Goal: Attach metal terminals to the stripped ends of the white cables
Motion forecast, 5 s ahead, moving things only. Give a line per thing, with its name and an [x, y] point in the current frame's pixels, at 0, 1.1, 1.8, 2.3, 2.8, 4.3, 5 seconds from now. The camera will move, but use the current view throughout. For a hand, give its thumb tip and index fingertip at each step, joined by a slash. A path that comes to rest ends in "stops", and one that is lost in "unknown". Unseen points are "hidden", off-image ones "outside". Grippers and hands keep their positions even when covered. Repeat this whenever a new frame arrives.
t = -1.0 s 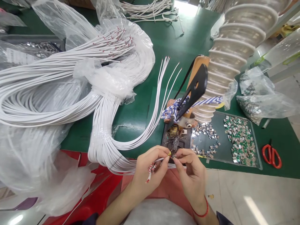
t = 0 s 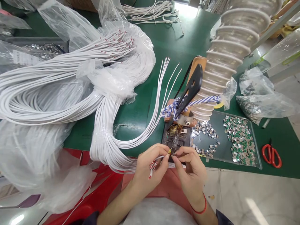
bunch of white cables: [154, 164] [155, 163] [152, 161] [151, 159] [150, 158] [150, 159] [153, 176]
small metal connector: [172, 154] [173, 158] [173, 156] [173, 154] [172, 153] [171, 155] [175, 170]
left hand: [166, 154]/[167, 162] [166, 155]/[166, 164] [165, 156]/[166, 163] [166, 153]/[167, 160] [166, 152]/[166, 159] [165, 153]/[165, 160] [171, 170]/[170, 179]
right hand: [175, 157]/[177, 165] [178, 165]/[176, 168] [178, 162]/[178, 167] [177, 159]/[178, 165] [176, 158]/[177, 165] [175, 158]/[175, 165] [177, 169]/[176, 171]

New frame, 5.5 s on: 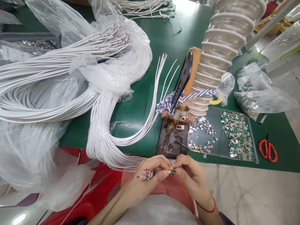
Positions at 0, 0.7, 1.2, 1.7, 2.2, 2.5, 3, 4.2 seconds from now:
bunch of white cables: [149, 174] [159, 170] [165, 178] [157, 182] [152, 178] [145, 164] stops
small metal connector: [173, 171] [177, 190] hidden hidden hidden hidden hidden hidden
small metal connector: hidden hidden hidden hidden hidden hidden [193, 149] [171, 156]
left hand: [171, 169]/[171, 179] [180, 174]/[176, 184] [181, 186]/[175, 192] [177, 183]/[165, 195] [170, 168]/[171, 176] [165, 159]/[168, 163] [167, 163]/[172, 167] [164, 157]/[166, 164]
right hand: [177, 168]/[172, 170] [178, 178]/[177, 177] [173, 176]/[172, 184] [176, 176]/[178, 184] [172, 164]/[172, 171] [187, 154]/[187, 160] [196, 146]/[197, 151] [172, 156]/[171, 158]

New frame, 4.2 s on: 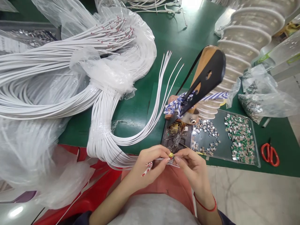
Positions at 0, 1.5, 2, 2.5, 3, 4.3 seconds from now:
bunch of white cables: [150, 166] [152, 163] [153, 165] [154, 163] [154, 166] [152, 160]
left hand: [167, 158]/[169, 165] [164, 153]/[168, 161] stops
right hand: [175, 157]/[174, 159] [177, 155]/[178, 159] [179, 155]/[181, 162] [178, 156]/[178, 161] stops

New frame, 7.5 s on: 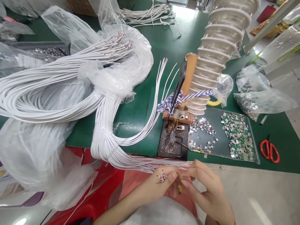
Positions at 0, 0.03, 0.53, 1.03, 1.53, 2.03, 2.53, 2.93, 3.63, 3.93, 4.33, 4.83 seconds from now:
bunch of white cables: [163, 178] [164, 178] [159, 180] [148, 168] [147, 160] [148, 162] [147, 161] [147, 160] [150, 161] [152, 159] [151, 159] [149, 161]
small metal connector: hidden hidden hidden hidden [191, 145] [191, 144] [180, 161] [174, 157] [174, 155] [173, 152] stops
left hand: [181, 172]/[183, 190] [183, 174]/[182, 192] [179, 177]/[175, 185] [170, 165]/[173, 167] [167, 156]/[171, 159] [167, 157]/[171, 162] [168, 158]/[169, 165] [167, 156]/[169, 163] [166, 154]/[166, 163] [165, 153]/[166, 160] stops
right hand: [183, 178]/[182, 180] [180, 179]/[179, 180] [178, 172]/[178, 178] [174, 165]/[174, 173] [194, 141]/[193, 143] [195, 141]/[195, 144] [180, 163]/[181, 168] [176, 157]/[173, 158] [177, 154]/[175, 154] [184, 152]/[179, 154] [176, 152]/[175, 157] [175, 152]/[175, 157]

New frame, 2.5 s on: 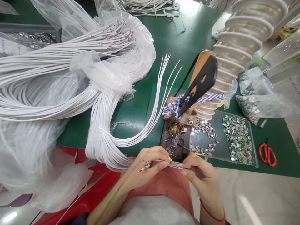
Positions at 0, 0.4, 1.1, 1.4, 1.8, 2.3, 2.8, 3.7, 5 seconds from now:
bunch of white cables: [147, 164] [147, 163] [150, 164] [152, 162] [151, 162] [149, 165] [148, 162] [149, 166] [147, 157]
small metal connector: [182, 165] [175, 160] [175, 158] [174, 155] [174, 154] [173, 154] [173, 153] [171, 153] [170, 153]
left hand: [170, 162]/[171, 169] [168, 159]/[170, 166] [167, 157]/[167, 166] [166, 156]/[167, 163] [166, 154]/[167, 163] [165, 155]/[168, 162] [164, 153]/[166, 161] [165, 155]/[167, 162] [164, 152]/[164, 161]
right hand: [182, 168]/[183, 173] [178, 160]/[174, 161] [179, 157]/[176, 157] [186, 156]/[181, 157] [178, 155]/[177, 161] [177, 155]/[177, 161] [176, 157]/[178, 163] [175, 157]/[176, 163] [174, 155]/[174, 161]

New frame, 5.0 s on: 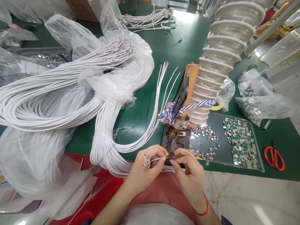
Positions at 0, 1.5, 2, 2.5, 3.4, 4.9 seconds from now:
bunch of white cables: [148, 162] [148, 163] [149, 173] [150, 188] [157, 198] [150, 173]
small metal connector: [170, 157] [170, 160] [173, 168] [176, 175] hidden hidden
left hand: [164, 157]/[164, 166] [164, 158]/[165, 166] [165, 168]/[166, 178] [165, 174]/[172, 180] [180, 199]/[174, 210] [173, 173]/[177, 175]
right hand: [174, 160]/[173, 166] [172, 160]/[174, 168] [180, 167]/[179, 170] [181, 173]/[177, 175] [173, 187]/[171, 190] [199, 150]/[202, 155]

